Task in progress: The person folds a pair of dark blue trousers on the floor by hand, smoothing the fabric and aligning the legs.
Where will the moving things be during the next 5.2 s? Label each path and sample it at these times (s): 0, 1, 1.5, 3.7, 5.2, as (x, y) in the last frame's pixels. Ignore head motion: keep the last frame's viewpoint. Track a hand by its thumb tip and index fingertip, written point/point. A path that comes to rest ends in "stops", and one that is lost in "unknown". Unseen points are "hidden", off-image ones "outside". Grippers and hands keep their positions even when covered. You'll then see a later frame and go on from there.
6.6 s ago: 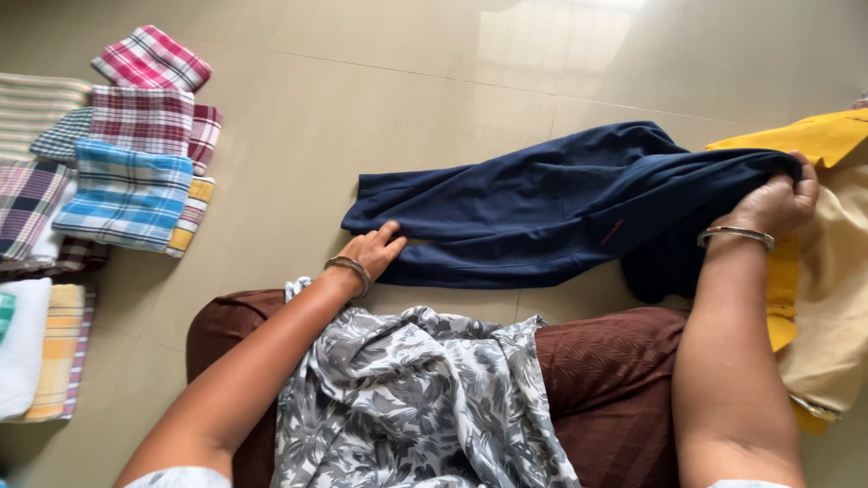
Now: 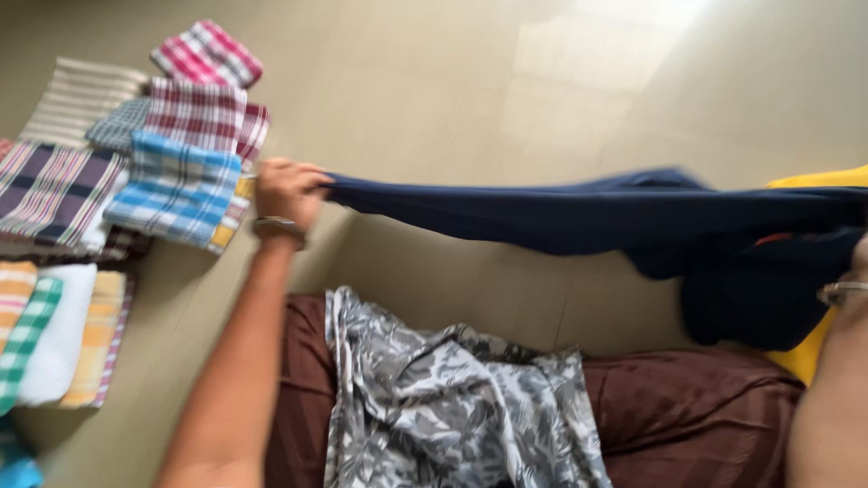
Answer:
dark blue trousers: (610, 217) (544, 55) (542, 168) (566, 169) (574, 169)
left hand: (325, 188)/(326, 181) (240, 104)/(240, 91) (296, 216)/(299, 208) (429, 175)/(423, 158) (359, 161)/(360, 162)

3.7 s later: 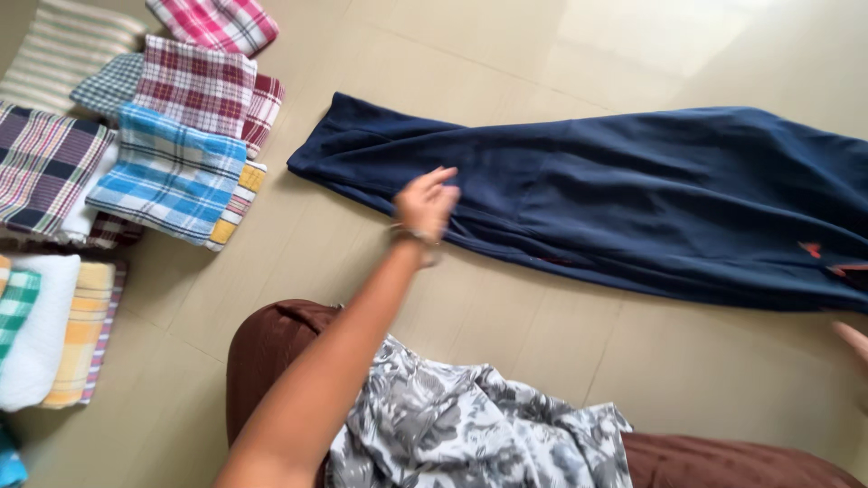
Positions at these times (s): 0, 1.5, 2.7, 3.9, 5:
dark blue trousers: (617, 201) (628, 202) (639, 210) (614, 229) (605, 229)
left hand: (450, 196)/(444, 171) (366, 169)/(366, 167) (350, 198)/(341, 199) (367, 146)/(359, 122) (329, 134)/(318, 140)
right hand: (788, 275)/(798, 260) (618, 266)/(622, 261) (823, 298)/(815, 301) unknown

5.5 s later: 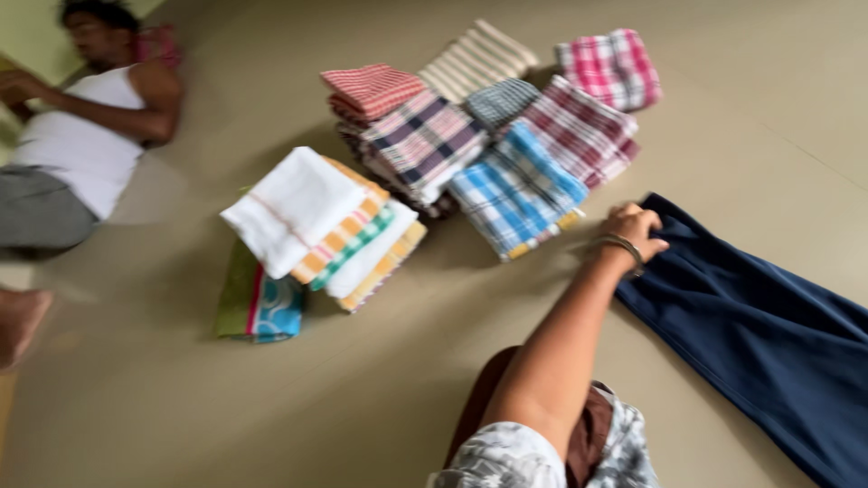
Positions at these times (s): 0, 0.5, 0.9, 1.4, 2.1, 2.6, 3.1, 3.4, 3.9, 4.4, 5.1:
dark blue trousers: (814, 359) outside outside outside outside outside outside outside outside outside (841, 325)
left hand: (665, 244)/(654, 224) (628, 210)/(618, 205) (623, 235)/(624, 224) (624, 193)/(614, 196) (617, 222)/(612, 201) (696, 349)/(733, 340) (644, 262)/(645, 262) (724, 118)/(736, 114) (583, 264)/(581, 267) (588, 234)/(579, 223) (547, 246)/(542, 239)

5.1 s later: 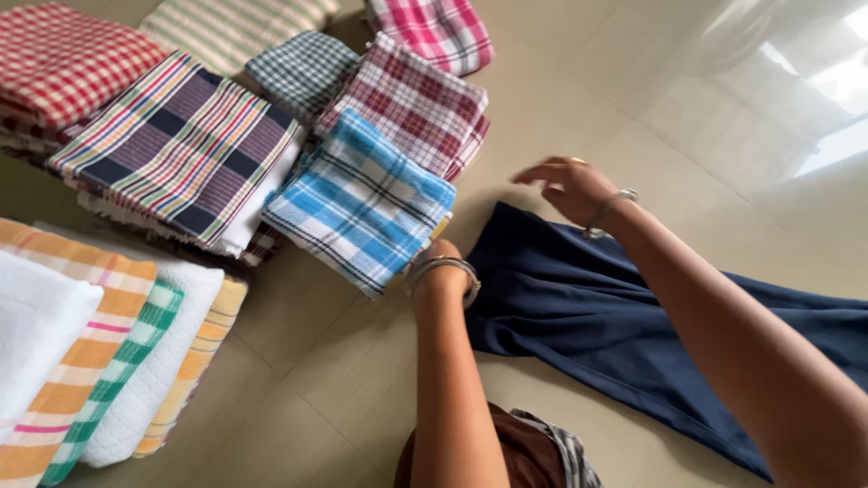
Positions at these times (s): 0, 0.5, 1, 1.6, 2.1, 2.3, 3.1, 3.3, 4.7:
dark blue trousers: (773, 332) (708, 341) (762, 356) (783, 390) (778, 396) (785, 403) (824, 390) outside (792, 396)
left hand: (448, 264)/(437, 252) (448, 252)/(444, 252) (443, 265)/(427, 251) (477, 252)/(438, 226) (452, 284)/(469, 227) (476, 264)/(456, 221) (465, 285)/(463, 199) (457, 294)/(453, 196) (465, 239)/(457, 230)
right hand: (544, 194)/(523, 184) (519, 167)/(509, 177) (474, 204)/(467, 175) (716, 379)/(777, 353) (609, 353)/(637, 311) (590, 381)/(593, 359) (809, 235)/(832, 203) (687, 183)/(708, 136) (702, 434)/(701, 418)

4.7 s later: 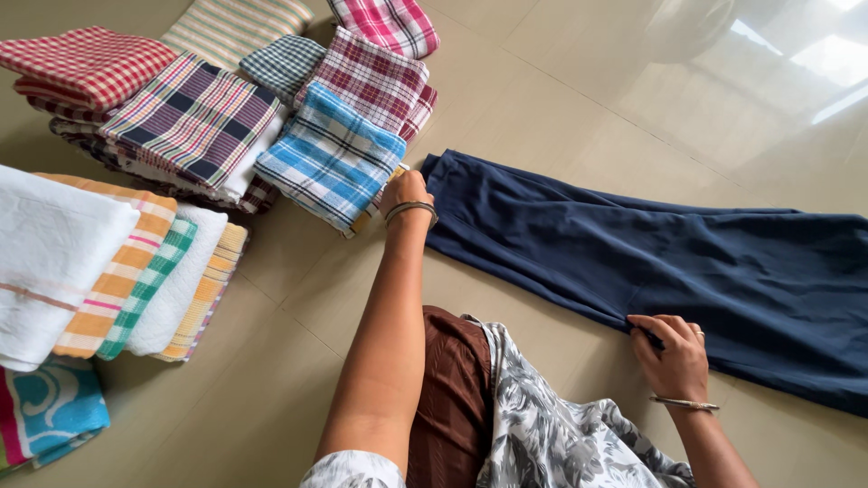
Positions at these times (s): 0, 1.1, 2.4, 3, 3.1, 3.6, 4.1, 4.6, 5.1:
dark blue trousers: (698, 285) (724, 281) (698, 280) (709, 264) (701, 259) (698, 262) (697, 266) (680, 271) (650, 257)
left hand: (428, 194)/(422, 187) (456, 62)/(449, 63) (439, 206)/(421, 193) (447, 169)/(447, 151) (445, 189)/(444, 168) (452, 170)/(449, 160) (442, 159)/(438, 152) (429, 179)/(424, 184) (438, 152)/(424, 153)
right hand: (635, 332)/(633, 319) (820, 288)/(820, 289) (641, 237)/(620, 219) (649, 260)/(651, 258) (645, 269)/(641, 265) (684, 221)/(676, 212) (647, 233)/(652, 221) (674, 207)/(668, 199) (442, 253)/(444, 246)

